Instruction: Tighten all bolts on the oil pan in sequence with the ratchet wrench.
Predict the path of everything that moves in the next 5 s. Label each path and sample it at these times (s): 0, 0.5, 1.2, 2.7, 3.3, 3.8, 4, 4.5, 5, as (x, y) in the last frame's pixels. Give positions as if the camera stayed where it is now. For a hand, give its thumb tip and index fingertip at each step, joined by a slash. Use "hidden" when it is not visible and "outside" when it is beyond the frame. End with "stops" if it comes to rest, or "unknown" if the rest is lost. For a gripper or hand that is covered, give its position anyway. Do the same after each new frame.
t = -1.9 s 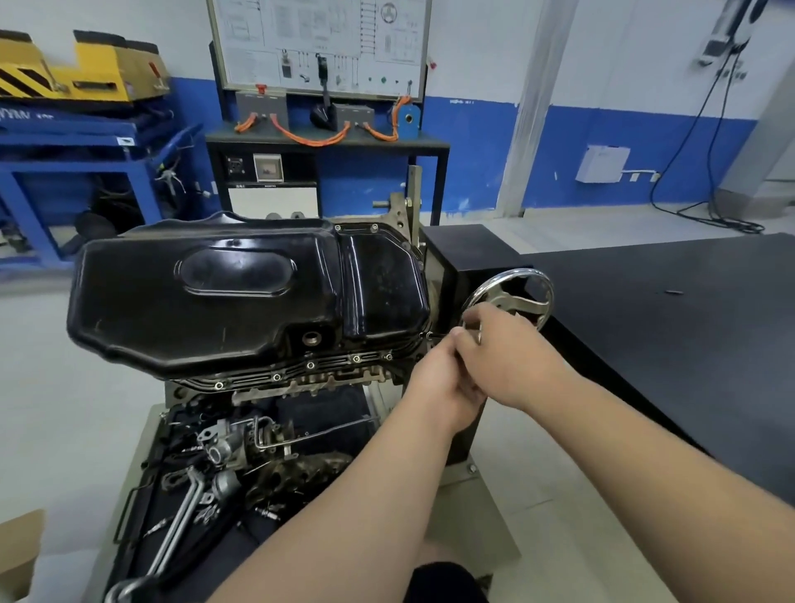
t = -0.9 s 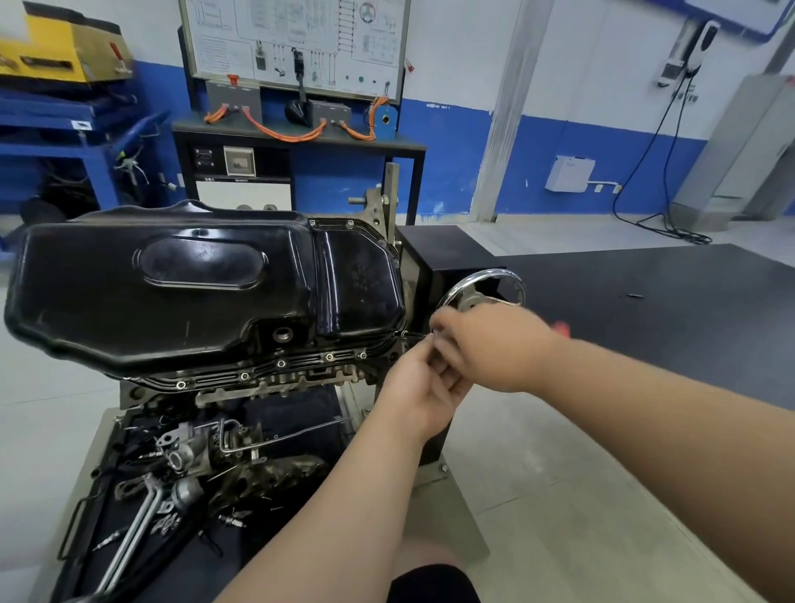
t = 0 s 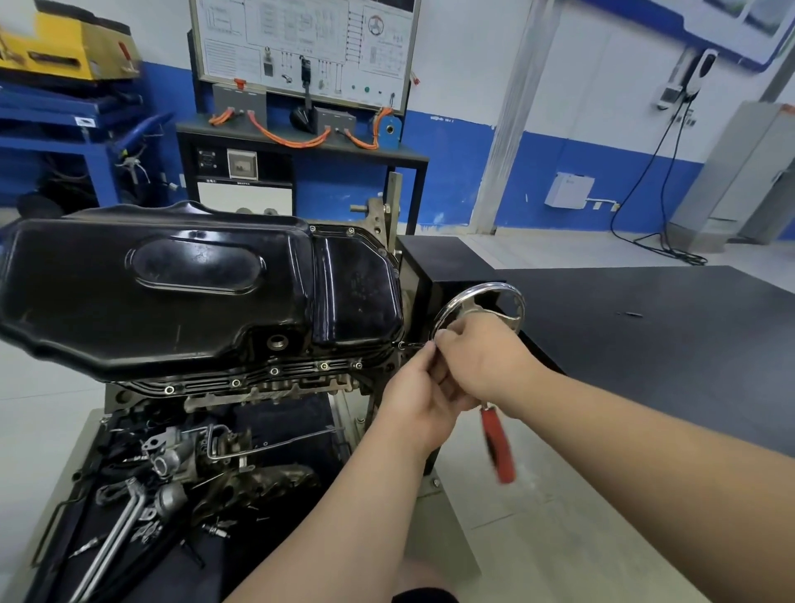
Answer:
red-handled ratchet wrench: (491, 416) (473, 414) (492, 412) (514, 293) (463, 277) (517, 292) (429, 347) (458, 271) (437, 348)
left hand: (438, 345)/(461, 339) (431, 344)/(457, 341) (425, 330)/(461, 324) (430, 327)/(451, 327) (425, 327)/(447, 324) (437, 330)/(462, 329) (419, 331)/(451, 330) (420, 329)/(449, 328) (430, 334)/(450, 333)
right hand: (441, 333)/(440, 356) (430, 325)/(433, 361) (423, 326)/(429, 348) (424, 342)/(430, 327) (436, 334)/(429, 318) (456, 347)/(458, 346) (435, 350)/(450, 355) (429, 334)/(426, 320) (453, 353)/(454, 352)

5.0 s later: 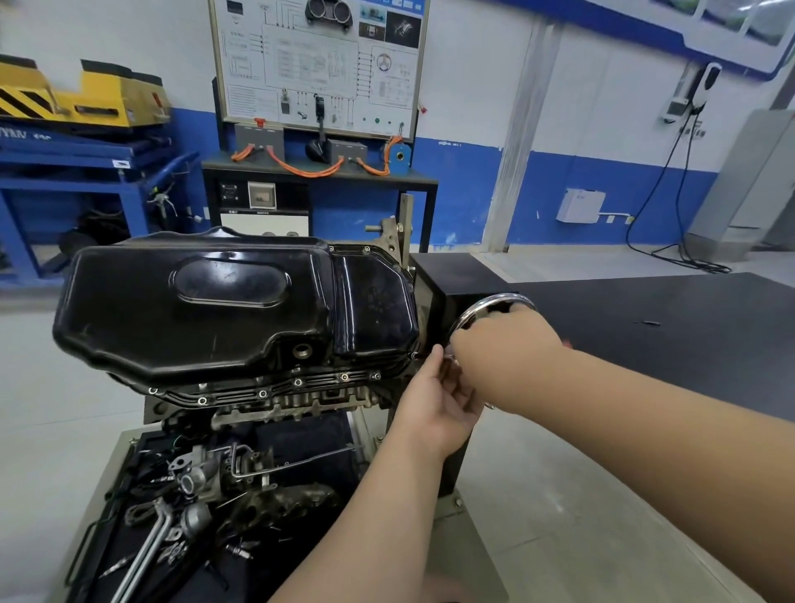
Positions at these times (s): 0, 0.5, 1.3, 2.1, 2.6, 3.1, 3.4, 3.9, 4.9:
red-handled ratchet wrench: (452, 354) (467, 424) (532, 315) (524, 306) (508, 292) (513, 414) (531, 314) (558, 336) (447, 396)
left hand: (445, 342)/(464, 341) (430, 344)/(461, 341) (442, 338)/(464, 340) (441, 337)/(464, 340) (447, 342)/(467, 342) (442, 350)/(467, 341) (449, 349)/(471, 346) (446, 348)/(468, 347) (425, 390)/(458, 380)
right hand: (467, 358)/(468, 357) (435, 355)/(463, 372) (460, 365)/(458, 351) (453, 359)/(432, 335) (457, 352)/(437, 336) (452, 362)/(452, 352) (467, 364)/(431, 330) (448, 355)/(428, 307) (426, 389)/(424, 381)

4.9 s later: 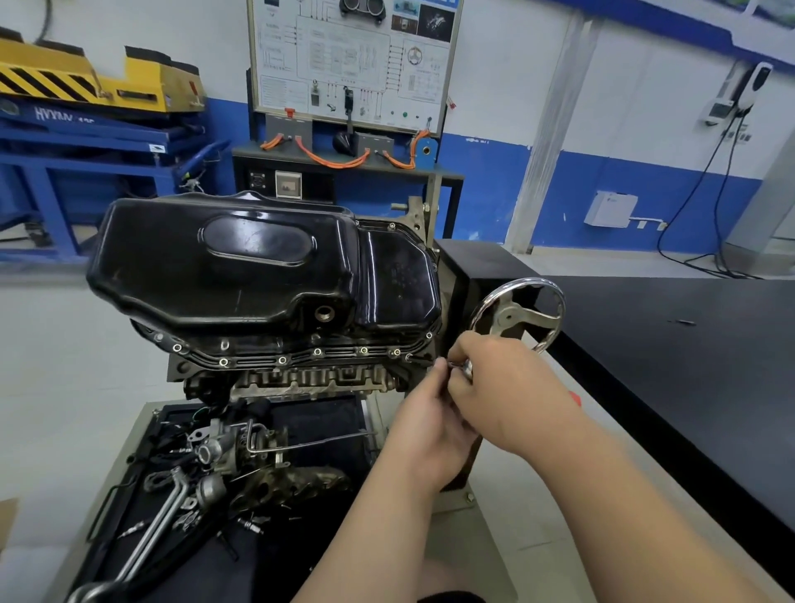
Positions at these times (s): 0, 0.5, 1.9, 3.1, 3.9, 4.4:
red-handled ratchet wrench: (470, 369) (462, 370) (476, 420) (468, 421) (515, 376) (468, 389)
left hand: (447, 363)/(481, 355) (439, 361)/(472, 358) (438, 338)/(474, 340) (431, 334)/(451, 330) (447, 329)/(467, 334) (443, 315)/(466, 319)
right hand: (448, 358)/(446, 352) (444, 358)/(437, 351) (437, 348)/(467, 356) (431, 356)/(472, 365) (468, 337)/(481, 332) (447, 328)/(449, 337)

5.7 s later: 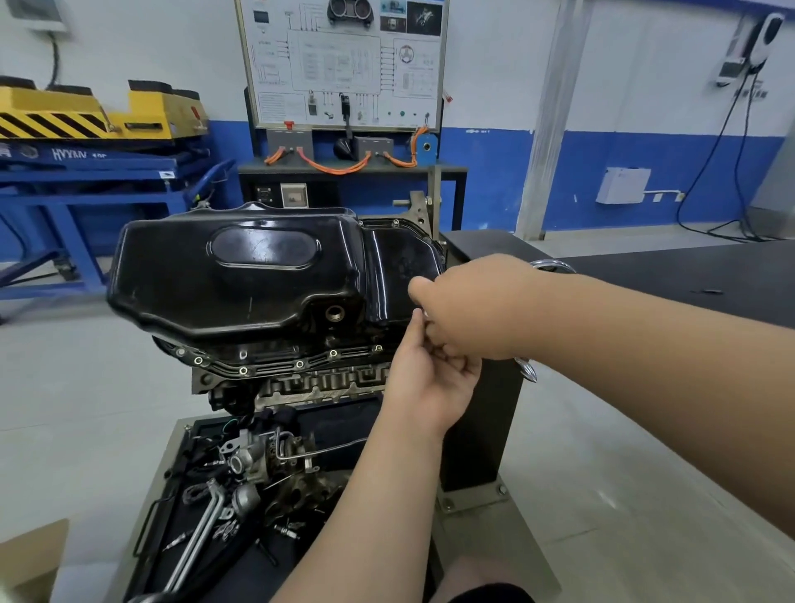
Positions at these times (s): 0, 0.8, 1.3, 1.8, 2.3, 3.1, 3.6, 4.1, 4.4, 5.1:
red-handled ratchet wrench: (430, 326) (444, 307) (441, 313) (488, 251) (539, 272) (545, 282) (570, 308) (445, 330) (442, 328) (480, 404)
left hand: (431, 312)/(448, 312) (437, 301)/(456, 312) (431, 303)/(458, 323) (439, 308)/(457, 320) (442, 310)/(457, 318) (447, 311)/(476, 317) (444, 317)/(463, 321) (442, 317)/(468, 319) (440, 317)/(468, 316) (441, 314)/(473, 323)
right hand: (432, 319)/(426, 299) (430, 317)/(462, 307) (439, 315)/(453, 315) (446, 314)/(432, 308) (452, 323)/(447, 318) (454, 338)/(440, 321) (460, 331)/(448, 315) (450, 333)/(451, 317) (446, 336)/(441, 318) (431, 351)/(480, 340)

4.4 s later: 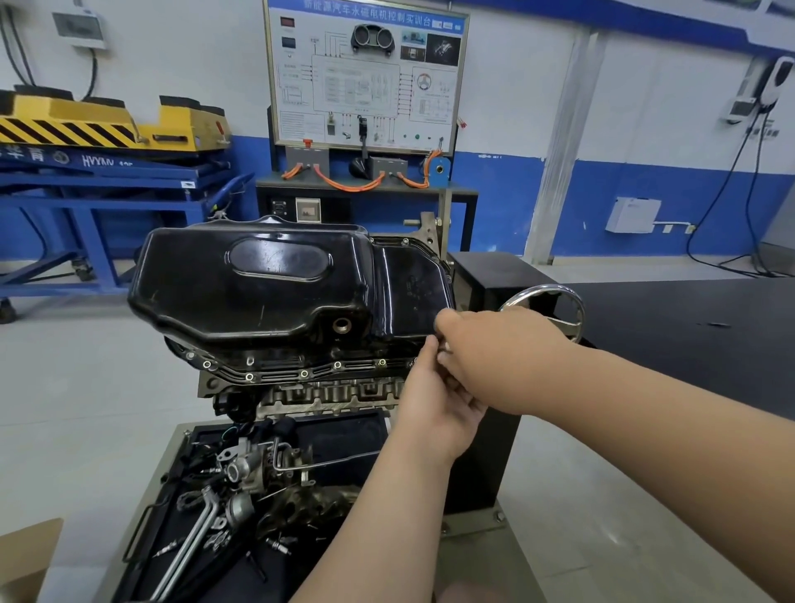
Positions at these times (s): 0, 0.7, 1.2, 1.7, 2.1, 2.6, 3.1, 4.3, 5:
red-handled ratchet wrench: (445, 346) (478, 422) (464, 402) (519, 404) (531, 294) (550, 309) (513, 411) hidden (565, 333)
right hand: (448, 353)/(444, 336) (433, 367)/(481, 358) (428, 336)/(478, 357) (452, 347)/(484, 350) (469, 360)/(444, 332) (459, 354)/(440, 326) (456, 359)/(442, 320) (403, 319)/(425, 322) (415, 325)/(439, 332)

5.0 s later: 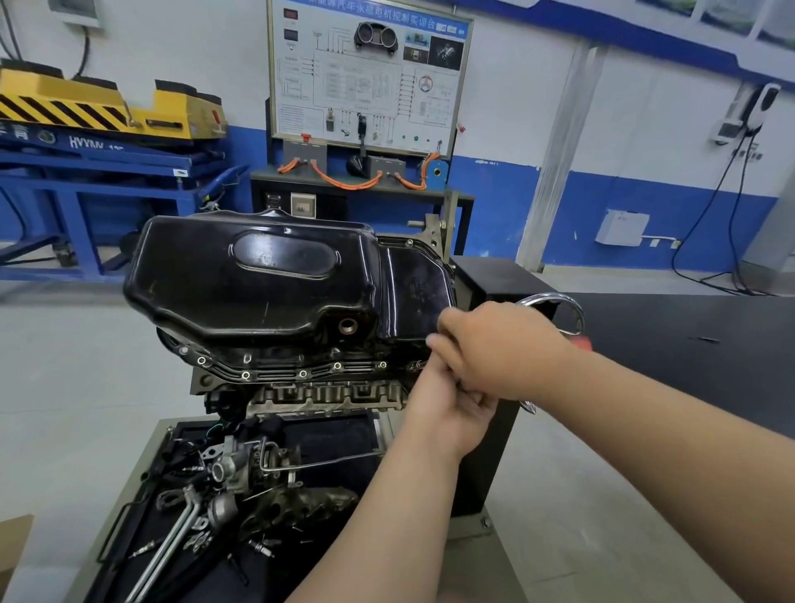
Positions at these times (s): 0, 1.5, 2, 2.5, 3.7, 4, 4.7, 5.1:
red-handled ratchet wrench: (576, 343) (576, 317) (553, 301) hidden hidden (525, 402) (501, 419) (573, 320)
left hand: (456, 335)/(482, 337) (458, 341)/(470, 353) (454, 338)/(469, 351) (451, 326)/(471, 336) (455, 335)/(468, 349) (460, 341)/(478, 346) (460, 346)/(476, 362) (457, 334)/(479, 341)
right hand: (425, 329)/(448, 337) (444, 323)/(461, 332) (440, 333)/(455, 331) (431, 322)/(448, 335) (446, 325)/(464, 336) (466, 321)/(469, 341) (463, 330)/(465, 363) (449, 343)/(456, 336)

